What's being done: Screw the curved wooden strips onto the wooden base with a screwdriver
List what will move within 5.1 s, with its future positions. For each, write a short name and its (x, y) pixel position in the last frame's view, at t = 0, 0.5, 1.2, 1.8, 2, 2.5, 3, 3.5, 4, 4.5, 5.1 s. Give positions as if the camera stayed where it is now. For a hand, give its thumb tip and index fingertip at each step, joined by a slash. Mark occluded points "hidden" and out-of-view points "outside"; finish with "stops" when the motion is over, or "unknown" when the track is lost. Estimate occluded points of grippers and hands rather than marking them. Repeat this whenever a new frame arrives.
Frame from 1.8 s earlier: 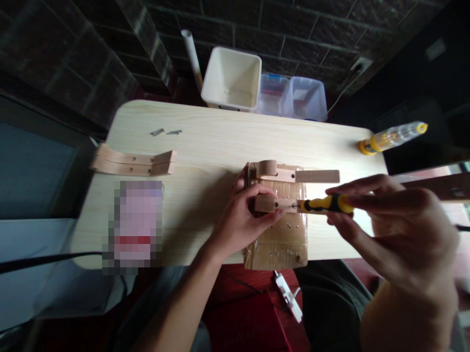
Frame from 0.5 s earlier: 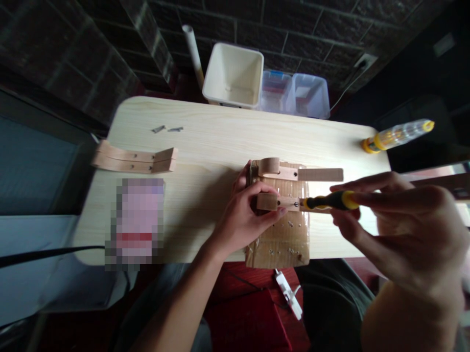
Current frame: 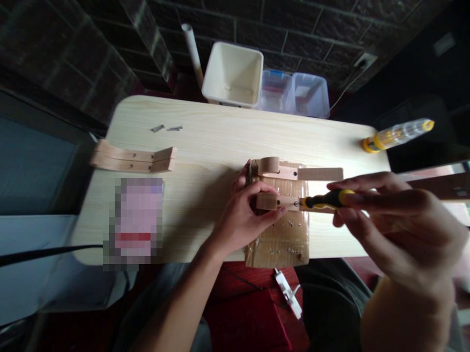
right hand: (341, 220)/(354, 208) (334, 221)/(357, 208) (332, 224)/(353, 207) (331, 226)/(354, 210) (326, 226)/(358, 209) (328, 224)/(352, 206) (334, 218)/(357, 206) (333, 221)/(357, 209) (332, 220)/(358, 207) (331, 218)/(357, 201) (333, 226)/(354, 209)

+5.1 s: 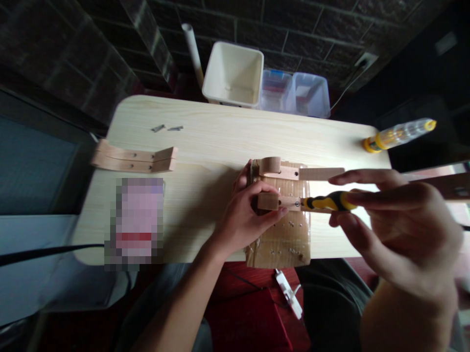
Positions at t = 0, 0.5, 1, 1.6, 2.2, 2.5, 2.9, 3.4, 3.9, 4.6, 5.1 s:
right hand: (336, 227)/(357, 210) (335, 226)/(346, 206) (339, 224)/(355, 204) (338, 226)/(349, 208) (336, 223)/(358, 210) (337, 224)/(356, 211) (339, 225)/(356, 210) (338, 226)/(355, 211) (334, 228)/(354, 214) stops

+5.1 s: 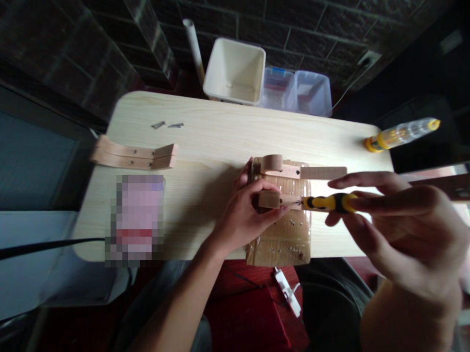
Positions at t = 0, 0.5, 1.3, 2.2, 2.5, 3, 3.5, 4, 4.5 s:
right hand: (339, 225)/(357, 213) (340, 225)/(362, 209) (339, 223)/(356, 209) (343, 223)/(361, 207) (346, 225)/(360, 210) (343, 225)/(360, 211) (341, 228)/(356, 210) (345, 225)/(364, 209) (343, 222)/(363, 205)

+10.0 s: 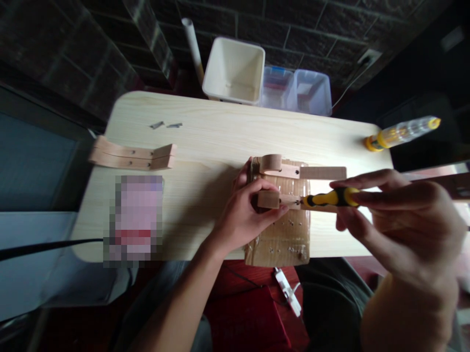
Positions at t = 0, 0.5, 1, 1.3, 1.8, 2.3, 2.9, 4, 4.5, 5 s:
yellow and black screwdriver: (330, 198) (330, 199) (329, 201) (330, 200) (331, 199) (331, 201) (333, 201) (335, 205) (332, 204) outside
right hand: (338, 220)/(366, 206) (338, 221)/(364, 210) (335, 226)/(361, 209) (338, 220)/(360, 207) (339, 220)/(363, 207) (342, 221)/(368, 209) (341, 223)/(368, 208) (332, 226)/(354, 215) (334, 226)/(352, 213) unknown

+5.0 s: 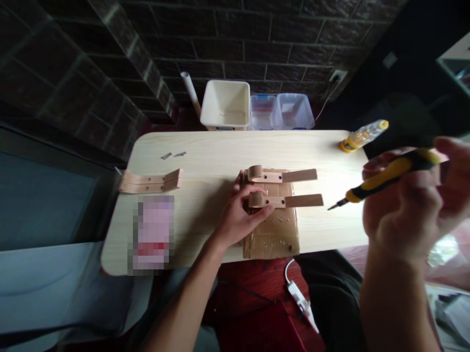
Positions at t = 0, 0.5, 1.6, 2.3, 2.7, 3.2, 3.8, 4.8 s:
yellow and black screwdriver: (386, 177) (359, 192) (332, 173) (332, 173) (315, 186) (315, 185) (342, 204) (342, 204)
curved wooden strip: (151, 178) (151, 178) (151, 178) (146, 181) (144, 179) (130, 137) (277, 317) hidden
left hand: (271, 208)/(264, 196) (272, 210)/(264, 199) outside/(160, 6) (134, 178)/(123, 176) (138, 172)/(126, 174) (119, 140)/(119, 141) (201, 225)/(203, 205) (250, 176)/(244, 163)
right hand: (406, 168)/(444, 150) (384, 171)/(370, 172) (340, 173)/(329, 172) (336, 180)/(328, 174) (318, 188)/(320, 184) (324, 187)/(325, 184) (376, 284)/(360, 245) unknown

